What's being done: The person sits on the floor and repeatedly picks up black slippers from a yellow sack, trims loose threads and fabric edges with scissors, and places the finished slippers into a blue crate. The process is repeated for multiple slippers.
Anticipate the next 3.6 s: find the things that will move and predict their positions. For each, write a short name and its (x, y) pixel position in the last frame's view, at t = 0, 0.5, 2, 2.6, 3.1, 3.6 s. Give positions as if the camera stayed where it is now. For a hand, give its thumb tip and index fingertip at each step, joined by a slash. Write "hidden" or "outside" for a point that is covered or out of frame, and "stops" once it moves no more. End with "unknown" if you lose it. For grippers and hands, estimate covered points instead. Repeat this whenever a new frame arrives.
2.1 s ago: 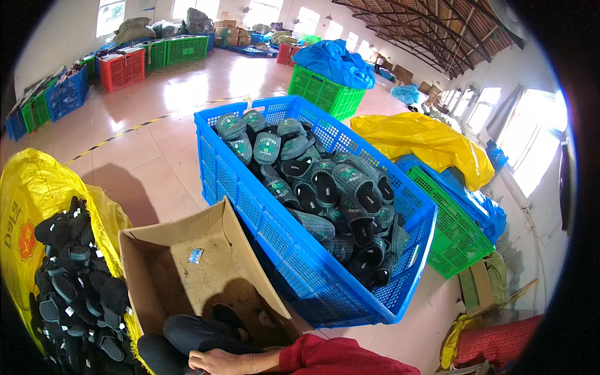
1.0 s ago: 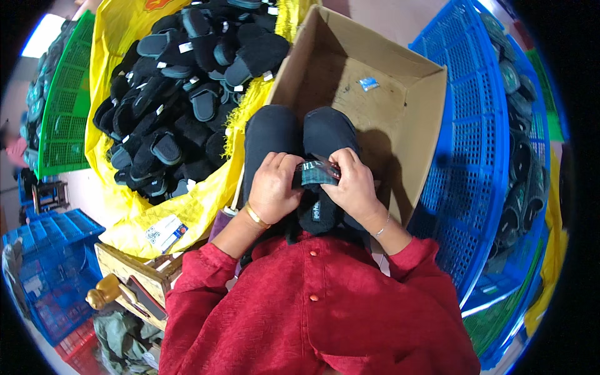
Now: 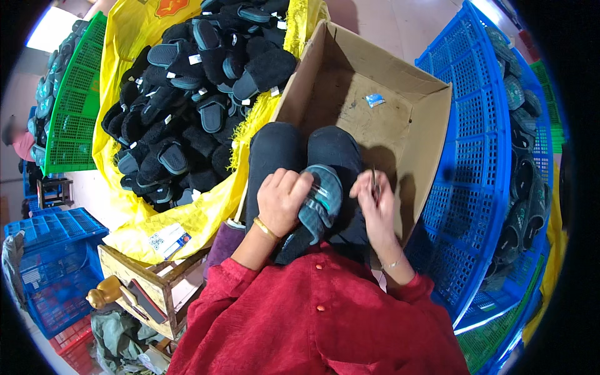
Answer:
green plaid slipper with black lining: (315, 208) (326, 214) (326, 200) (329, 204) (326, 203) (334, 199)
small red-handled scissors: (375, 185) (372, 165) (367, 165) (378, 162) (399, 162) (387, 165)
left hand: (311, 192)/(313, 176) (312, 233)/(317, 224) (340, 210)/(354, 193) (312, 246)/(322, 235) (290, 227)/(278, 191) (319, 223)/(322, 215)
right hand: (346, 195)/(355, 182) (359, 164)/(359, 176) (362, 171)/(355, 181) (365, 165)/(363, 177) (398, 164)/(379, 168) (382, 166)/(372, 177)

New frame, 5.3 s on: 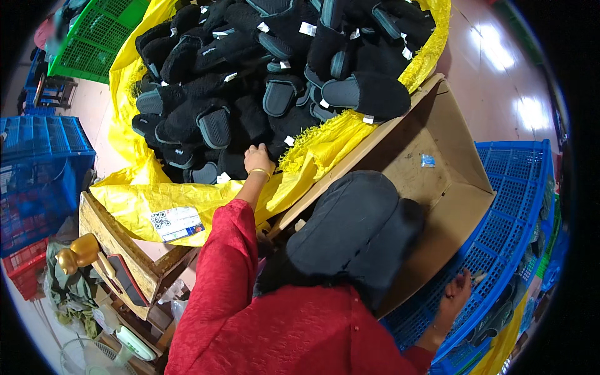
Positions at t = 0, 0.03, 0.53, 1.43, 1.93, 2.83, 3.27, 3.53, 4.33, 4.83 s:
green plaid slipper with black lining: (270, 150) (269, 150) (249, 168) (360, 292) (356, 294) (359, 289) (365, 284) (344, 242) (377, 260) (403, 256)
small red-handled scissors: (472, 278) (471, 275) (447, 238) (385, 287) (392, 283) (391, 279) (399, 271) (441, 268) (450, 234) (444, 235)
left hand: (269, 162)/(259, 147) (270, 166)/(262, 149) (243, 167)/(231, 146) (358, 303)/(370, 278) (376, 275)/(364, 275) (395, 258)/(387, 262) (360, 293)/(371, 253) (345, 207)/(357, 210) (381, 216)/(383, 228) (389, 283)/(395, 278)
right hand: (473, 275)/(469, 271) (468, 271)/(464, 267) (433, 238)/(426, 244) (363, 300)/(373, 278) (391, 289)/(391, 283) (371, 290)/(389, 275) (383, 280)/(385, 271) (427, 270)/(419, 274) (441, 242)/(429, 240) (430, 237)/(422, 235)

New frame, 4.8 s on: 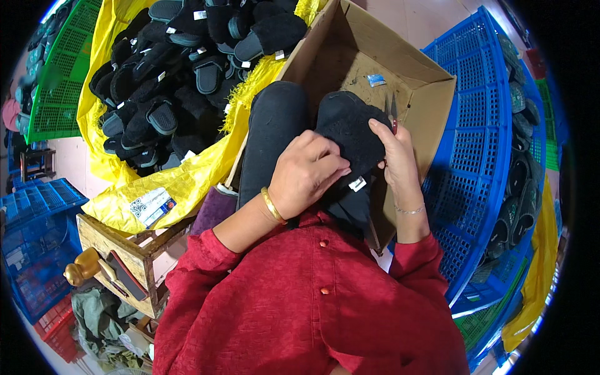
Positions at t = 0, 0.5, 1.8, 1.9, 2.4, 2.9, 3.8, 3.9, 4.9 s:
green plaid slipper with black lining: (351, 145) (359, 136) (342, 158) (342, 163) (324, 157) (304, 130) (340, 135) (326, 134) (312, 146)
small red-handled scissors: (392, 112) (425, 139) (370, 185) (370, 190) (350, 165) (323, 116) (366, 119) (357, 118) (335, 120)
left hand: (346, 175)/(345, 163) (321, 180)/(325, 156) (342, 146)/(338, 144) (342, 147)/(337, 145) (317, 153)/(309, 150) (306, 159)/(305, 140) (319, 170)/(333, 138) (307, 174)/(314, 143) (299, 181)/(289, 167)
right hand: (375, 119)/(370, 124) (413, 137)/(416, 133) (342, 194)/(368, 170) (338, 202)/(369, 174) (327, 177)/(340, 157) (309, 146)/(305, 132) (343, 129)/(342, 119) (338, 132)/(340, 122) (312, 163)/(311, 140)

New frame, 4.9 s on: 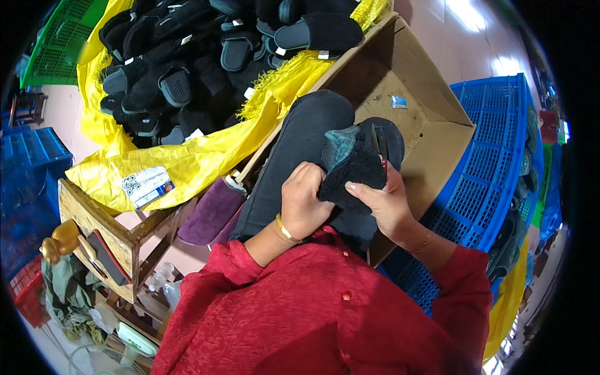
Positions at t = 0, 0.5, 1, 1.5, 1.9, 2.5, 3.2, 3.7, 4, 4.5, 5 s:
green plaid slipper with black lining: (349, 167) (326, 163) (348, 167) (359, 157) (353, 150) (349, 163) (337, 158) (344, 161) (350, 219) (342, 216) (343, 215)
small red-handled scissors: (380, 150) (357, 151) (380, 179) (381, 173) (367, 163) (374, 156) (361, 148) (372, 163) (373, 208) (353, 209) (351, 213)
left hand: (323, 196)/(320, 182) (346, 236)/(338, 238) (331, 188)/(325, 156) (343, 173)/(341, 144) (352, 173)/(346, 150) (326, 205)/(334, 174) (323, 203)/(321, 189) (335, 199)/(328, 159) (318, 243)/(349, 202) (312, 222)/(334, 193) (312, 217)/(337, 198)
right hand: (347, 186)/(350, 161) (320, 174)/(330, 153) (348, 191)/(360, 173) (360, 181)/(370, 176) (348, 175)/(353, 162) (352, 169)/(348, 149) (335, 165)/(333, 147) (372, 162)/(374, 172) (357, 215)/(366, 189) (340, 234)/(359, 197) (345, 224)/(362, 201)

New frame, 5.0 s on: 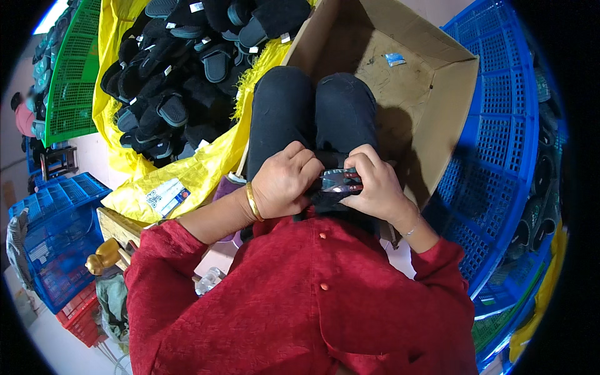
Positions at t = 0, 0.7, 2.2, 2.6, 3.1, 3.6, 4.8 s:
green plaid slipper with black lining: (333, 186) (337, 184) (338, 140) (339, 139) (342, 139) (340, 130) (347, 152)
small red-handled scissors: (343, 182) (344, 186) (355, 91) (365, 94) (361, 112) (364, 108) (376, 111)
left hand: (302, 195)/(319, 169) (305, 193)/(329, 171) (316, 126)/(317, 108) (318, 126)/(319, 112) (319, 133)/(327, 105) (325, 96)/(325, 80) (328, 197)/(342, 174)
right hand: (343, 196)/(349, 166) (346, 190)/(356, 168) (338, 135)/(351, 110) (347, 112)/(361, 104) (351, 119)/(364, 99) (356, 110)/(370, 102) (375, 114)/(372, 123)

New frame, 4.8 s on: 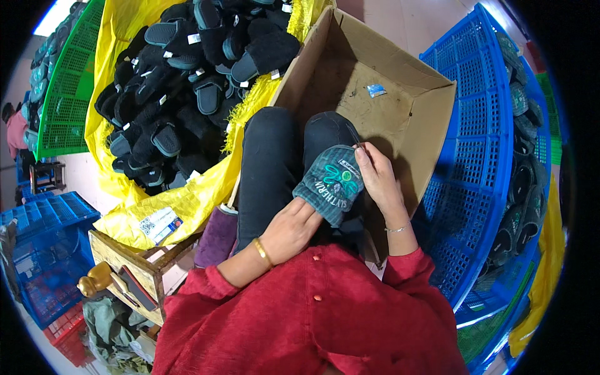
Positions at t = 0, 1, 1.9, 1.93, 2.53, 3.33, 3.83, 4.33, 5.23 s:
green plaid slipper with black lining: (331, 185) (327, 187) (327, 183) (328, 186) (330, 187) (328, 193) (345, 196) (358, 186) hidden
small red-handled scissors: (357, 145) (355, 138) (362, 146) (363, 148) (362, 147) (383, 146) (414, 161) (435, 156) (483, 156)
left hand: (315, 226)/(327, 205) (340, 206)/(354, 186) (341, 196)/(353, 177) (341, 198)/(352, 178) (349, 199)/(360, 176) (287, 251)/(298, 242) (318, 210)/(313, 189) (267, 209)/(266, 215) (223, 134)/(225, 132)
right hand: (356, 149)/(354, 156) (357, 145)/(353, 159) (356, 158)/(356, 162) (356, 160)/(356, 163) (359, 158)/(359, 161) (369, 155)/(366, 156) (405, 168)/(400, 168) (424, 166)/(413, 159) (478, 153)/(471, 158)

